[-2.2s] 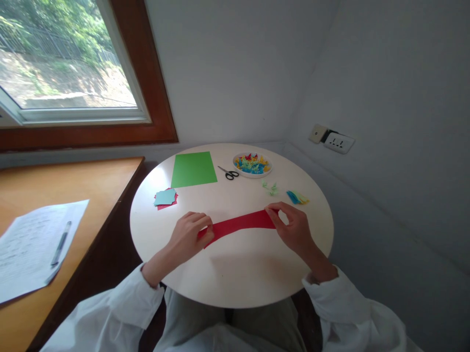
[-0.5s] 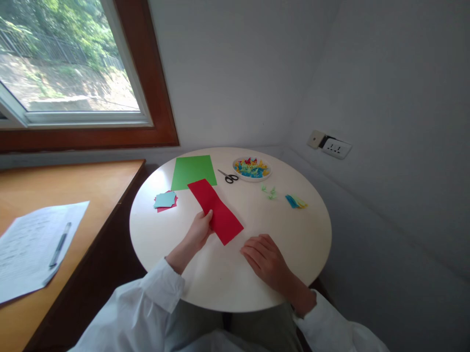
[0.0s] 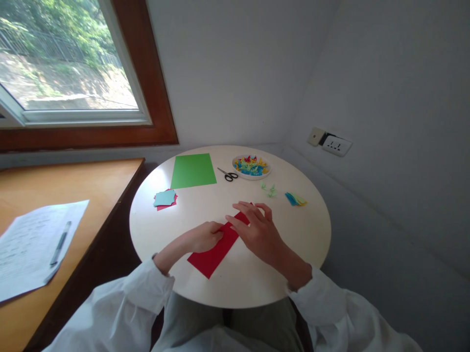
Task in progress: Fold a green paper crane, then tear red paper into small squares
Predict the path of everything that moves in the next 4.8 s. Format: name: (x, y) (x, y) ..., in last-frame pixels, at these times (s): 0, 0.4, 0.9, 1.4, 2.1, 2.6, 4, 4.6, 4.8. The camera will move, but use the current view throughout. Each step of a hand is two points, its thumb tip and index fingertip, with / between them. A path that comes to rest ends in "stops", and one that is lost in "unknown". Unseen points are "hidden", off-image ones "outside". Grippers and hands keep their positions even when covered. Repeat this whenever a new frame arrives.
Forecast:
red paper sheet: (219, 244) (219, 245) (231, 231) (229, 231) (226, 240) (247, 221) (238, 225) (230, 232) (231, 228)
left hand: (223, 233)/(224, 239) (231, 228)/(232, 238) (216, 229)/(219, 238) (217, 228)/(223, 235) (224, 226)/(226, 234) (213, 225)/(213, 231) (223, 221)/(227, 225) (218, 226)/(221, 232) (212, 224)/(217, 229)
right hand: (239, 222)/(229, 220) (240, 226)/(235, 231) (250, 221)/(247, 226) (249, 219)/(247, 209) (246, 217)/(244, 222) (275, 199)/(276, 203) (261, 212)/(255, 204) (249, 223)/(244, 226) (261, 214)/(257, 217)

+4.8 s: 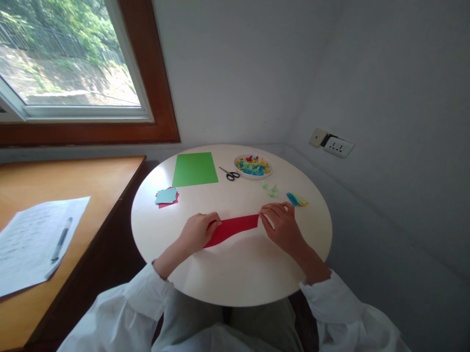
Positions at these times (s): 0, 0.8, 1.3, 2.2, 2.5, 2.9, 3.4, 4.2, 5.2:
red paper sheet: (233, 227) (233, 201) (236, 207) (233, 212) (228, 214) (225, 219) (224, 224) (226, 228) (227, 228)
left hand: (214, 222)/(219, 228) (227, 195)/(225, 192) (235, 202)/(232, 193) (232, 199)/(230, 191) (227, 205)/(230, 192) (219, 206)/(219, 196) (213, 217)/(221, 202) (221, 208)/(227, 202) (226, 204)/(228, 196)
right hand: (263, 214)/(259, 216) (244, 193)/(242, 198) (241, 194)/(244, 202) (239, 197)/(244, 206) (241, 199)/(247, 208) (241, 203)/(246, 210) (243, 210)/(245, 213) (243, 198)/(244, 202) (244, 197)/(244, 203)

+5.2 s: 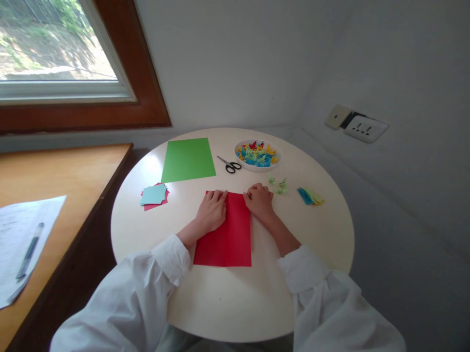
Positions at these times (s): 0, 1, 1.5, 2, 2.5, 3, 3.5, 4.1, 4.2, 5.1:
right hand: (246, 194)/(246, 200) (244, 199)/(246, 206) (244, 200)/(246, 208) (245, 211)/(246, 220) (247, 216)/(248, 224) (248, 218)/(248, 227) (246, 213)/(248, 222) (246, 221)/(249, 228) (247, 225)/(250, 234) (248, 236)/(252, 248)

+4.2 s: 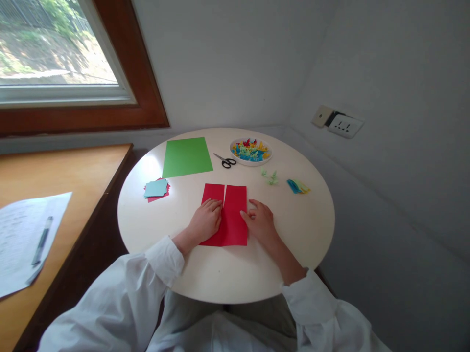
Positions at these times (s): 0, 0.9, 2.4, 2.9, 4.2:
red paper sheet: (225, 215) (225, 216) (240, 218) (241, 218) (248, 209)
red paper strip: hidden hidden (214, 209) (192, 157) (193, 167)
left hand: (220, 214)/(224, 208) (222, 223)/(224, 206) (225, 224)/(221, 205) (184, 151)/(180, 158) (248, 245)/(250, 223)
right hand: (243, 212)/(245, 220) (244, 221)/(247, 231) (249, 234)/(252, 244) (249, 233)/(251, 243) (251, 221)/(249, 231)

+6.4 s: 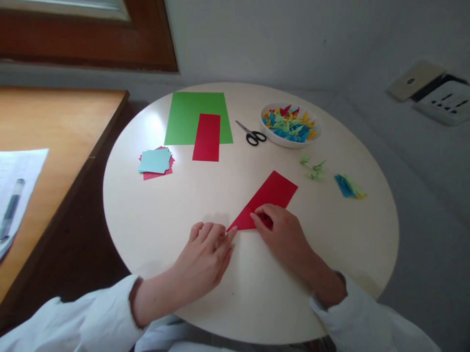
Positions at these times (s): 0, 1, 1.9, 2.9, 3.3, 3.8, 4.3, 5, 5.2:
left hand: (227, 247)/(235, 235) (228, 247)/(235, 232) (224, 247)/(232, 233) (231, 255)/(242, 239) (247, 265)/(246, 232) (250, 263)/(251, 230) (250, 255)/(255, 229) (240, 250)/(247, 230) (227, 251)/(235, 232)
right hand: (254, 214)/(256, 222) (254, 213)/(256, 221) (254, 214)/(256, 214) (255, 214)/(255, 220) (254, 214)/(252, 217) (254, 215)/(251, 216) (268, 221)/(262, 213) (263, 246)/(251, 229) (260, 247)/(249, 230)

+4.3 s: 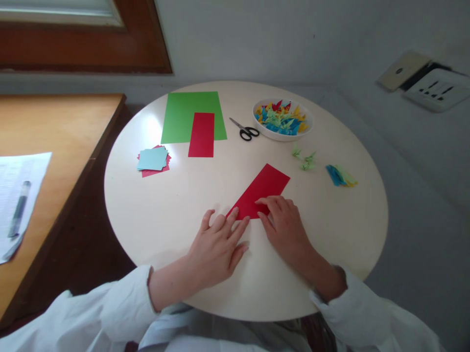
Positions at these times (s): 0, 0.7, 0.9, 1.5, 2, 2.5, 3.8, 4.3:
red paper sheet: (260, 192) (263, 194) (261, 195) (263, 194) (265, 195) (265, 194) (263, 183) (252, 247)
left hand: (244, 242)/(249, 218) (234, 237)/(241, 220) (222, 239)/(230, 222) (246, 256)/(246, 222) (245, 246)/(245, 221) (240, 211)/(234, 202) (237, 209)/(236, 181) (227, 222)/(239, 222)
right hand: (261, 211)/(255, 204) (256, 233)/(245, 219) (253, 235)/(243, 220) (252, 235)/(243, 219) (273, 231)/(261, 218) (272, 231)/(259, 217) (263, 211)/(258, 203) (259, 215)/(253, 220)

